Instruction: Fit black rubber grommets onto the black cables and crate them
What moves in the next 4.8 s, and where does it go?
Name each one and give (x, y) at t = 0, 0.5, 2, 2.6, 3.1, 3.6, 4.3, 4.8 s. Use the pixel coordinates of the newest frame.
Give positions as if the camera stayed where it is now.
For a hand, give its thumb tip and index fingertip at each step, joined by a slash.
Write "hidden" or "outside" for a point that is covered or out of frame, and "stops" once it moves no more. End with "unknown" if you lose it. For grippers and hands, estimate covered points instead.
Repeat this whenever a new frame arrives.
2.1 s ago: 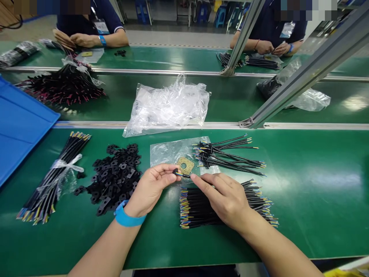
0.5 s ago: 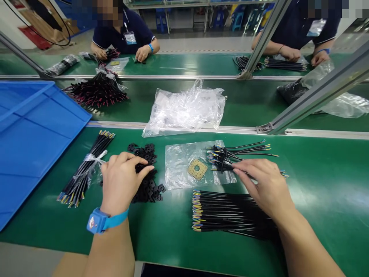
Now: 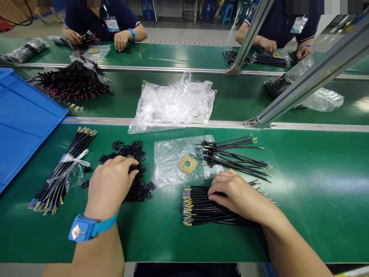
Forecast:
black cable with coloured wire ends: hidden hidden (194, 180) (199, 188) (198, 196) (214, 192) hidden hidden
black rubber grommet: hidden (149, 161) (177, 173) (189, 186) (193, 196) (199, 190) hidden hidden
left hand: (134, 169)/(137, 166) (151, 163)/(150, 161) (183, 178)/(178, 170) (192, 192)/(189, 184) (195, 200)/(196, 193) (159, 173)/(154, 139) (158, 159)/(158, 161) (163, 169)/(169, 164)
right hand: (209, 197)/(209, 197) (206, 206)/(206, 207) (213, 185)/(198, 178) (205, 191)/(200, 187) (198, 197)/(198, 203) (206, 193)/(203, 191) (207, 186)/(206, 185) (206, 184)/(206, 189)

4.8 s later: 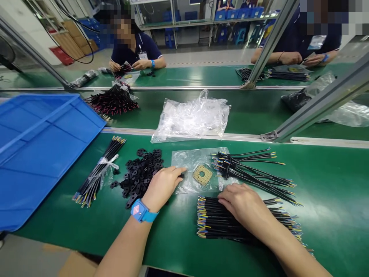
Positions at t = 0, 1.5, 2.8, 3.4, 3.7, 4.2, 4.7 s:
black cable with coloured wire ends: hidden (217, 184) (210, 191) (215, 199) (215, 200) (253, 169) hidden
black rubber grommet: hidden (187, 170) (199, 184) (208, 198) (210, 199) (229, 161) hidden
left hand: (178, 177)/(185, 172) (188, 173)/(186, 169) (202, 186)/(198, 181) (209, 201)/(208, 196) (212, 202)/(212, 197) (198, 185)/(189, 158) (198, 182)/(193, 165)
right hand: (220, 196)/(221, 200) (222, 184)/(215, 182) (228, 206)/(211, 192) (217, 199)/(213, 199) (215, 199)/(210, 203) (243, 167)/(235, 161) (273, 179)/(268, 153)

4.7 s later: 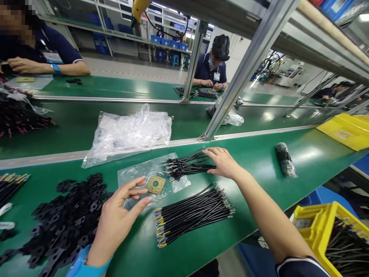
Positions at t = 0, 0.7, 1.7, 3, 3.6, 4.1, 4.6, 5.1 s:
black cable with coloured wire ends: hidden hidden (167, 187) (167, 202) (178, 193) (192, 160) hidden hidden
black rubber grommet: hidden hidden (133, 185) (162, 204) (168, 197) (179, 161) hidden hidden
left hand: (149, 194)/(144, 179) (87, 192)/(88, 191) (135, 187)/(132, 184) (162, 205)/(161, 202) (154, 207)/(151, 192) (103, 195)/(107, 190) (126, 198)/(129, 200) (130, 202)/(131, 201)
right hand: (209, 169)/(203, 151) (179, 207)/(178, 207) (178, 188)/(166, 186) (168, 203)/(165, 203) (174, 194)/(169, 195) (185, 166)/(179, 161) (173, 196)/(172, 197) (175, 190)/(172, 192)

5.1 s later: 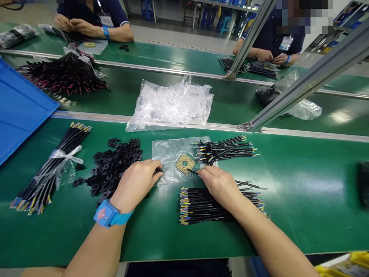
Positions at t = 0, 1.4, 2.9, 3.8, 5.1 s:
black cable with coloured wire ends: (205, 175) (198, 183) hidden hidden hidden
black rubber grommet: (159, 170) (187, 181) hidden hidden hidden
left hand: (160, 172)/(160, 171) (189, 186)/(184, 174) (135, 152)/(135, 148) (165, 172)/(167, 174) (167, 168)/(168, 166)
right hand: (203, 174)/(198, 175) (206, 189)/(195, 182) (210, 183)/(206, 180) (202, 193)/(202, 192) (199, 195)/(200, 194)

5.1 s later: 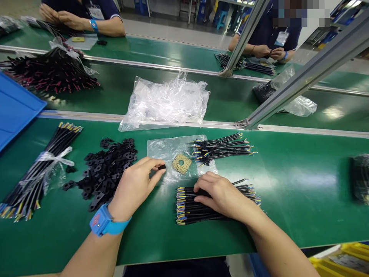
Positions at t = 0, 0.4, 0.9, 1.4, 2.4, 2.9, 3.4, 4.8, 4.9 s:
black cable with coloured wire ends: hidden (202, 174) (198, 173) (196, 175) (195, 186) (193, 189) (227, 152) hidden hidden
black rubber grommet: (162, 167) (163, 165) (166, 164) (172, 169) (186, 185) (188, 188) (207, 150) hidden hidden
left hand: (162, 169)/(163, 166) (165, 168)/(165, 166) (166, 167)/(166, 164) (175, 171)/(171, 166) (186, 188)/(184, 183) (188, 193)/(188, 182) (127, 148)/(125, 142) (153, 155)/(153, 149) (154, 155)/(154, 150)
right hand: (196, 195)/(197, 193) (199, 176)/(194, 175) (199, 174)/(192, 172) (206, 177)/(193, 172) (196, 187)/(192, 186) (193, 188)/(189, 190) (214, 158)/(210, 152) (198, 173)/(193, 174) (198, 173)/(193, 174)

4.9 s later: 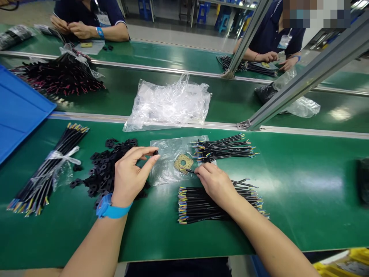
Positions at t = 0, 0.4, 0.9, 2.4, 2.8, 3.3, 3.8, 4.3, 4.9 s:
black cable with coloured wire ends: (199, 173) (198, 169) (192, 173) (198, 189) (227, 172) (232, 152) (237, 146) stops
black rubber grommet: (156, 152) (167, 160) (175, 168) (191, 188) (208, 169) (211, 147) (213, 129) stops
black rubber grommet: hidden hidden hidden hidden hidden hidden (160, 165) (161, 160) (170, 157)
left hand: (157, 155)/(157, 150) (172, 162)/(168, 157) (178, 169)/(176, 164) (191, 192)/(193, 166) (151, 163)/(140, 136) (134, 157)/(132, 156) (154, 166)/(154, 170) (160, 167)/(163, 166) (170, 160)/(171, 151)
right hand: (200, 173)/(195, 174) (204, 172)/(193, 166) (205, 178)/(192, 171) (194, 187)/(192, 193) (213, 171)/(206, 169) (215, 163)/(211, 158) (200, 185)/(198, 187) (201, 173)/(196, 173) (203, 173)/(194, 166)

